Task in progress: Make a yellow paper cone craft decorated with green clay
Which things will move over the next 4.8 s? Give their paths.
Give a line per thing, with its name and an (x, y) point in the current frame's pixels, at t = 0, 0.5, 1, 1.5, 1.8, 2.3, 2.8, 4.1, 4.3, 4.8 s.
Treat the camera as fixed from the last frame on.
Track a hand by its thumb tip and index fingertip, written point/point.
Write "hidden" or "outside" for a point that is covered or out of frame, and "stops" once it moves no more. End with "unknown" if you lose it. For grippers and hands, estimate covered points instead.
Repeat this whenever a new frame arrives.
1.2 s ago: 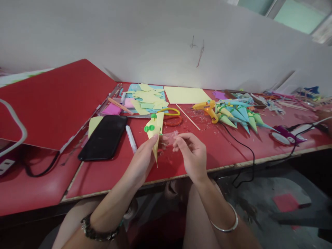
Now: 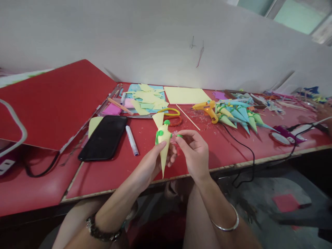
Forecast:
small green clay piece: (178, 136) (176, 136) (174, 138) (174, 140) (174, 141) (172, 142) (172, 143) (172, 143) stops
left hand: (168, 141)/(177, 153) (173, 144)/(178, 155) (176, 149)/(174, 163) (176, 151)/(172, 162) (178, 151)/(172, 163) (173, 145)/(172, 165) (173, 145)/(171, 164) (170, 143)/(170, 165) (169, 142)/(170, 167) (168, 142)/(174, 161)

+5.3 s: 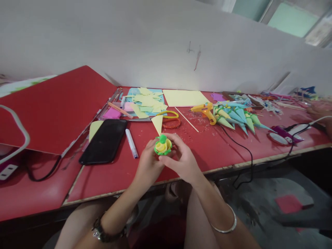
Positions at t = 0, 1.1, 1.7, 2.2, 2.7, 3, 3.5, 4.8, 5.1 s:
yellow paper cone decorated with green clay: (163, 147) (166, 157) (167, 156) (166, 153) (175, 147) (173, 147) (173, 140) (176, 122) (155, 117)
clear plastic bag of green clay: (157, 144) (157, 144) (157, 144) (157, 144) (157, 144) (157, 144) (157, 144) (157, 144) (167, 141)
left hand: (173, 152)/(173, 149) (151, 153)/(162, 147) (155, 155)/(167, 147) (161, 156)/(169, 155) (170, 166)/(170, 169) (167, 166)/(165, 176) (159, 150)/(159, 154) (166, 147)/(163, 167) (147, 138)/(145, 151)
right hand: (159, 159)/(161, 137) (158, 167)/(155, 148) (152, 170)/(154, 141) (154, 161)/(154, 142) (167, 153)/(164, 142) (172, 146)/(162, 139) (160, 152)/(156, 147) (164, 147)/(153, 148) (179, 135)/(172, 134)

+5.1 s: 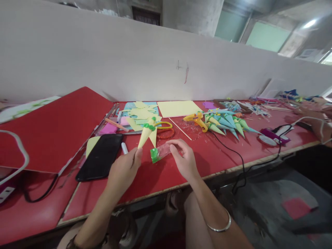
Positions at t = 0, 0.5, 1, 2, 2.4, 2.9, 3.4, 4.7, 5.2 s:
yellow paper cone decorated with green clay: (147, 132) (143, 145) stops
clear plastic bag of green clay: (161, 152) (155, 153) (156, 156) (156, 153) (156, 158) (156, 163) (154, 163) (151, 160) (148, 159)
small green clay piece: hidden hidden hidden hidden hidden hidden hidden (153, 169) (158, 164)
left hand: (143, 150)/(141, 164) (147, 156)/(138, 158) (154, 165)/(151, 153) (148, 152)/(152, 150) (148, 152)/(148, 165) (148, 152)/(146, 168) (145, 152)/(141, 167) (141, 150)/(137, 164) (138, 149)/(133, 164)
right hand: (172, 146)/(166, 145) (170, 151)/(166, 144) (160, 157)/(158, 151) (159, 158)/(150, 151) (154, 165)/(146, 156) (149, 172)/(144, 174) (148, 175)/(141, 173) (152, 173)/(147, 168) (156, 168)/(158, 168)

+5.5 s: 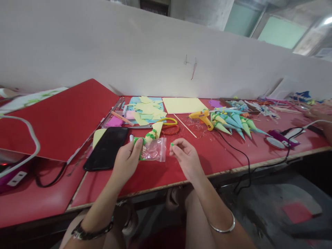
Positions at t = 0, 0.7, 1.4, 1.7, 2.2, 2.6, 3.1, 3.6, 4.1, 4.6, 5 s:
yellow paper cone decorated with green clay: (150, 136) (150, 136) (150, 138) (150, 135) (161, 137) (163, 142) (162, 144) (166, 145) stops
clear plastic bag of green clay: (151, 149) (164, 145) stops
small green clay piece: (172, 145) (172, 146) (173, 147) hidden hidden hidden (178, 141) (170, 145) stops
left hand: (141, 141)/(136, 155) (153, 148)/(149, 139) (145, 147)/(144, 139) (147, 144)/(147, 138) (161, 148)/(161, 146) (166, 155)/(168, 149) (168, 159)/(169, 155) (172, 153)/(170, 159) (172, 154)/(172, 159) (174, 155)/(172, 161) (172, 156)/(171, 165)
right hand: (173, 147)/(174, 147) (174, 144)/(172, 141) (175, 143)/(168, 148) (175, 143)/(169, 138) (182, 140)/(173, 141) (180, 141)/(173, 139) (180, 142)/(175, 137) (174, 148)/(170, 145) (172, 147)/(169, 143) (173, 147)/(180, 141) (172, 147)/(177, 138)

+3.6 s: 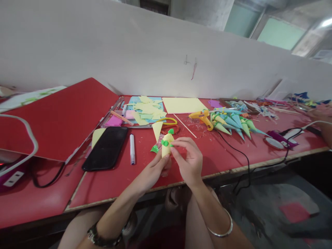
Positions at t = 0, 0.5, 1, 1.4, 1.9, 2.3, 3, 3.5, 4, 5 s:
yellow paper cone decorated with green clay: (167, 145) (168, 145) (170, 146) (169, 146) (169, 146) (169, 146) (161, 158) (156, 175) (175, 160) (238, 118)
left hand: (172, 153)/(170, 159) (173, 154)/(172, 159) (174, 155)/(172, 161) (172, 156)/(171, 165) (173, 155)/(170, 165) (172, 155)/(169, 166) (170, 169)/(165, 169) (160, 161)/(165, 160) (170, 170)/(165, 176) (170, 166)/(166, 172)
right hand: (174, 148)/(171, 145) (173, 147)/(170, 143) (174, 147)/(180, 141) (173, 147)/(177, 138) (173, 147)/(176, 138) (174, 147)/(177, 138) (157, 171)/(155, 148) (153, 179)/(151, 156) (166, 173)/(163, 167) (232, 125)/(232, 127)

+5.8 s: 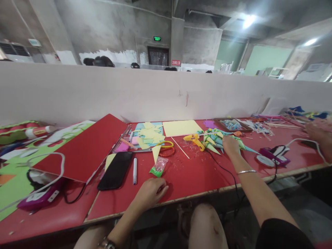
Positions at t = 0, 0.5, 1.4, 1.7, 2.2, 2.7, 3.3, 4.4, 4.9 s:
right hand: (222, 142)/(225, 140) (229, 139)/(230, 140) (152, 157)/(153, 154) (163, 142)/(164, 140) (165, 137)/(168, 135) (167, 135)/(169, 134) stops

